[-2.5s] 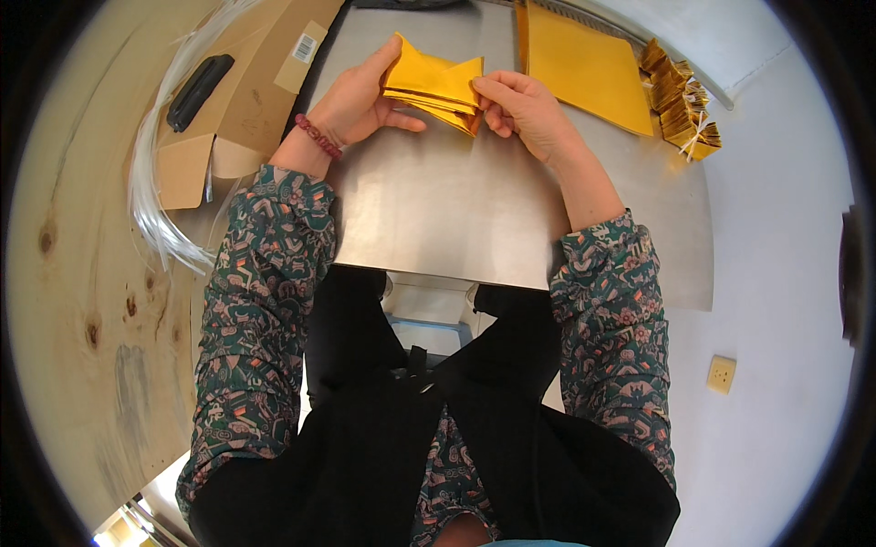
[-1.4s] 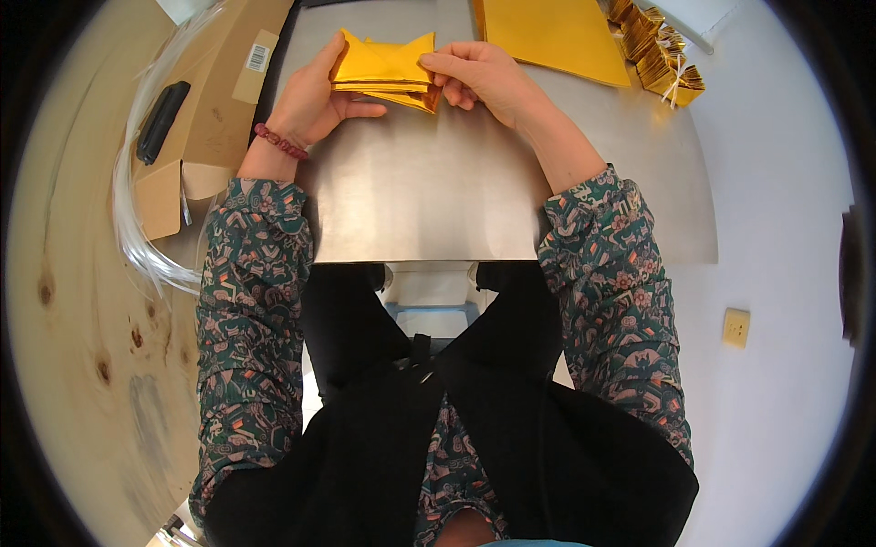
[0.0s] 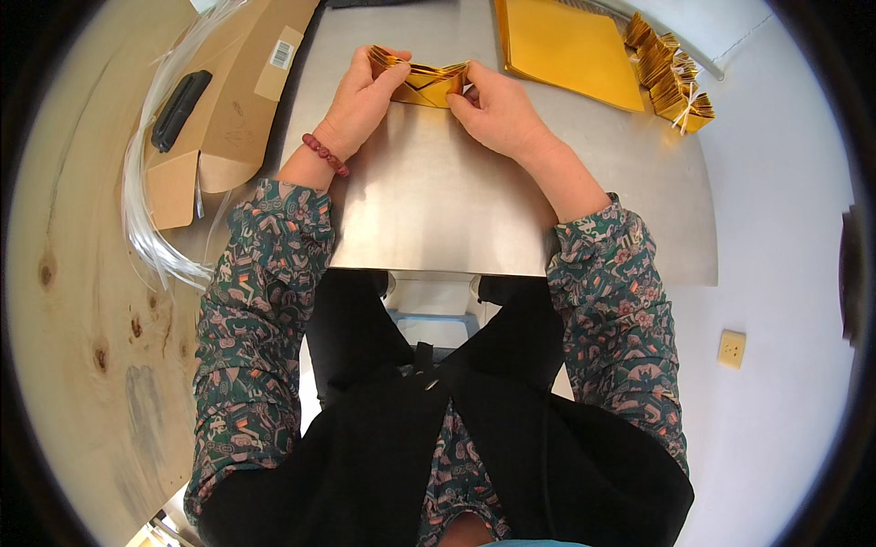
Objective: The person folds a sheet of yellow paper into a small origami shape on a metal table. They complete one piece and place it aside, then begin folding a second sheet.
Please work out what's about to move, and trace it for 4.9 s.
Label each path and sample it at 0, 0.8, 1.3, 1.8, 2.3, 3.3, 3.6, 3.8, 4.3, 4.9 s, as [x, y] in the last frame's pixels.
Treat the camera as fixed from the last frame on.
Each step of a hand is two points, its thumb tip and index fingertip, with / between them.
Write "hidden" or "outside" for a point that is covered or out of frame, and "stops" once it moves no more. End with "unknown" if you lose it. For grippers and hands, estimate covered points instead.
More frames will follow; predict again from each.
stack of folded gold paper ingots: [423, 82] [428, 77] [422, 79] [427, 80] [428, 87] [429, 75] [429, 78] [430, 80] [422, 72] [405, 34]
left hand: [406, 67]/[402, 59] [386, 76]/[387, 72] [388, 77]/[392, 75] [406, 63]/[408, 67] [410, 80]/[410, 83] [410, 64]/[429, 48] [409, 64]/[431, 52] [411, 62]/[430, 54] [402, 54]/[418, 72] [338, 38]/[360, 48]
right hand: [450, 95]/[456, 86] [469, 87]/[471, 84] [459, 85]/[465, 86] [460, 84]/[463, 81] [448, 76]/[445, 76] [458, 56]/[448, 69] [455, 58]/[448, 71] [453, 58]/[449, 72] [457, 62]/[459, 77] [436, 31]/[437, 40]

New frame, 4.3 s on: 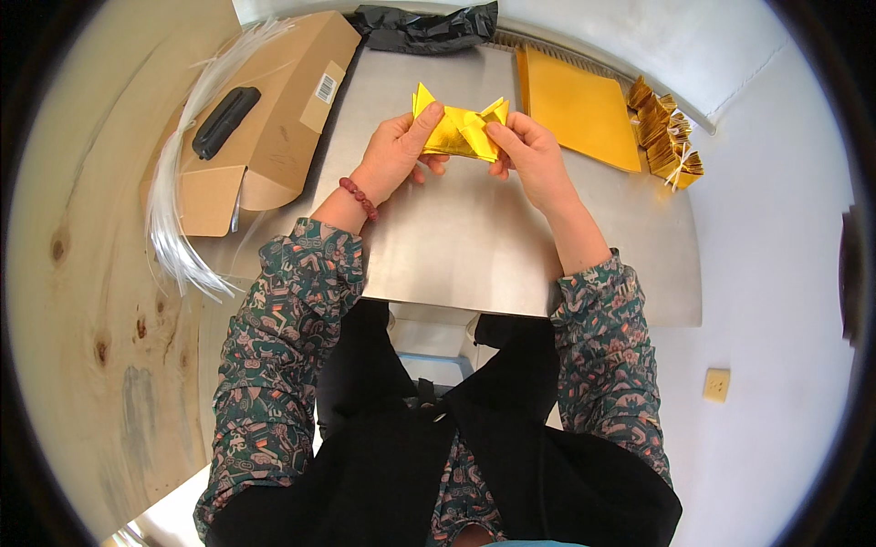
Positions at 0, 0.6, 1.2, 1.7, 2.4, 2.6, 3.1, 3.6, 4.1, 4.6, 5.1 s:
stack of folded gold paper ingots: [458, 130] [441, 88] [400, 52] [397, 70] [390, 71] [391, 61] stops
gold foil paper sheet: [580, 108] [580, 108] [580, 108] [580, 108] [580, 108] [580, 108] [580, 108] [578, 118] [488, 182] [500, 251] [497, 242]
left hand: [441, 109]/[449, 127] [384, 83]/[397, 94] [405, 110]/[417, 133] [410, 123]/[416, 149] [418, 143]/[415, 159] [414, 146]/[411, 155] [409, 151]/[407, 150] [404, 207]/[412, 201] [370, 234]/[367, 196] [420, 343]/[442, 272] [410, 306]/[432, 269]
right hand: [488, 124]/[487, 137] [469, 89]/[467, 96] [418, 54]/[425, 56] [426, 64]/[436, 54] [402, 94]/[411, 70] [416, 122]/[418, 97] [535, 169]/[555, 141] [554, 152]/[558, 147] [600, 187]/[580, 182] [584, 227]/[583, 220] [518, 343]/[523, 277]

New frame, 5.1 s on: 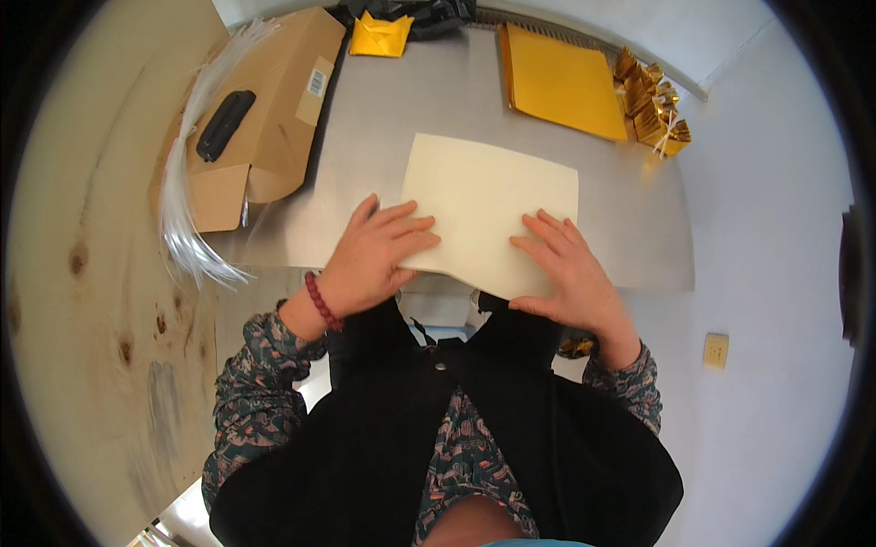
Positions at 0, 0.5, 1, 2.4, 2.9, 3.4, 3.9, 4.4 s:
gold foil paper sheet: [489, 212] [490, 198] [489, 182] [494, 152] [492, 149] [490, 153] [489, 158] [488, 160]
left hand: [415, 271]/[433, 237] [426, 189]/[419, 185] [428, 168]/[418, 134] [411, 118]/[410, 109] [408, 112]/[414, 105] [407, 116]/[413, 102] [409, 123]/[414, 112] [415, 123]/[418, 118]
right hand: [516, 301]/[518, 239] [553, 222]/[551, 210] [544, 181]/[547, 174] [586, 156]/[586, 148] [589, 155]/[588, 148] [587, 155]/[587, 148] [582, 159]/[579, 153] [584, 160]/[580, 155]

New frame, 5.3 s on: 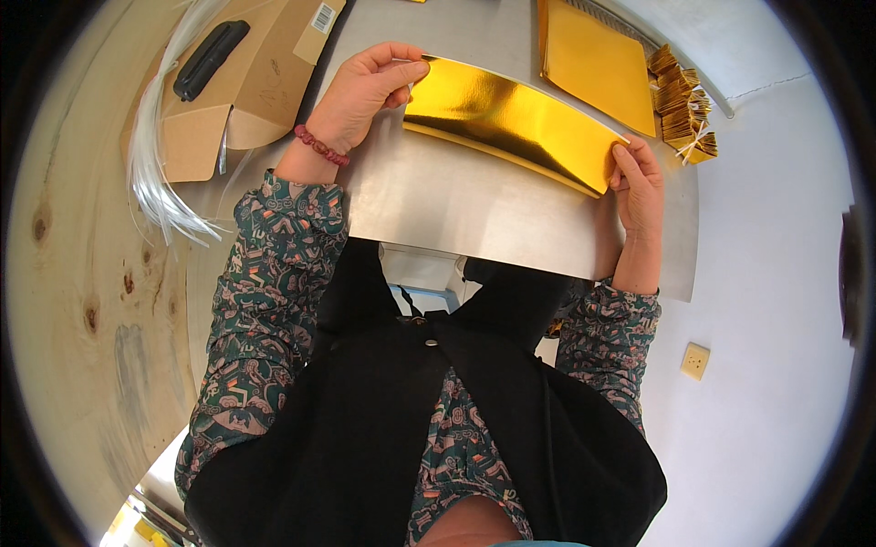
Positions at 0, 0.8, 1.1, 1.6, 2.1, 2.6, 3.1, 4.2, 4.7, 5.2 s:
gold foil paper sheet: [513, 122] [514, 123] [510, 124] [512, 124] [514, 126] [510, 134] [505, 152] [508, 156] [502, 154] [501, 152]
left hand: [420, 66]/[428, 59] [415, 66]/[422, 61] [410, 65]/[415, 59] [402, 64]/[411, 59] [413, 69]/[420, 62] [417, 71]/[420, 73] [423, 96]/[415, 95] [440, 122]/[469, 117] [441, 129]/[464, 117] [466, 138]/[468, 109]
right hand: [618, 147]/[616, 136] [617, 146]/[613, 138] [613, 144]/[609, 139] [613, 143]/[610, 133] [616, 144]/[612, 139] [608, 146]/[604, 146] [588, 159]/[588, 160] [593, 154]/[588, 139] [452, 152]/[472, 131] [443, 212]/[462, 156]

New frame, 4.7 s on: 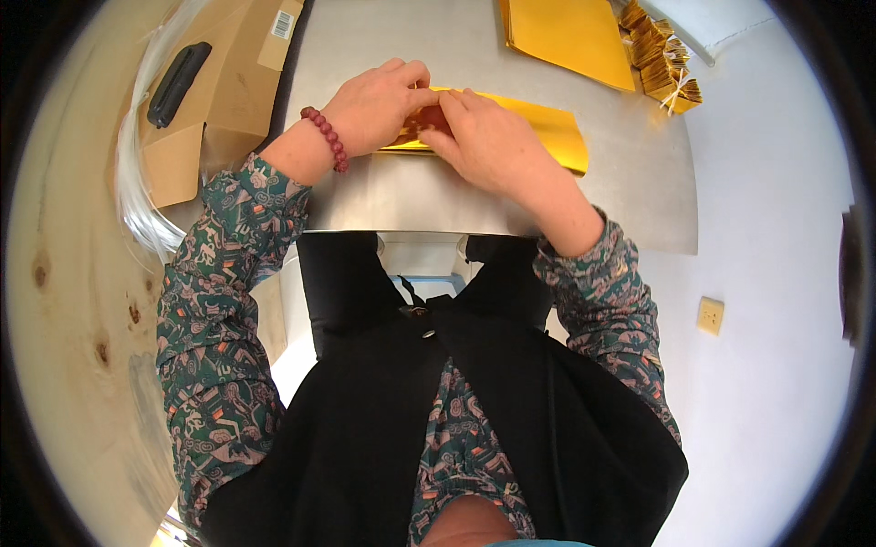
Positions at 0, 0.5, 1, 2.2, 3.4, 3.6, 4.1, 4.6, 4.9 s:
left hand: [412, 113]/[434, 98] [440, 118]/[437, 89] [441, 130]/[438, 84] [491, 224]/[477, 148] [399, 176]/[388, 121] [522, 148]/[502, 83] [425, 125]/[425, 76] [415, 126]/[421, 83] [427, 145]/[422, 77]
right hand: [426, 133]/[444, 110] [427, 197]/[437, 136] [541, 214]/[565, 174] [459, 126]/[451, 83] [463, 120]/[457, 78] [462, 128]/[453, 80] [463, 120]/[457, 80] [376, 115]/[394, 67] [431, 138]/[452, 80]

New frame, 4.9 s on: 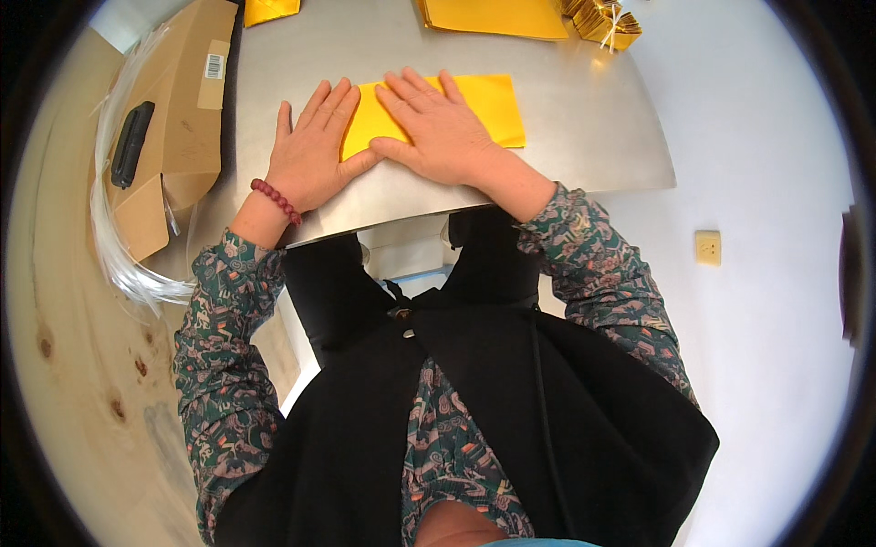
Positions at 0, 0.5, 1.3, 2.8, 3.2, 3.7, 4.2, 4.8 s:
gold foil paper sheet: [420, 115] [415, 116] [416, 110] [398, 158] [412, 125] [394, 144] [411, 144] [419, 133]
right hand: [375, 144]/[383, 83] [457, 140]/[478, 74] [391, 217]/[379, 148] [486, 164]/[471, 154] [465, 62]/[454, 59] [442, 122]/[432, 101] [414, 199]/[410, 183] [411, 154]/[422, 147]

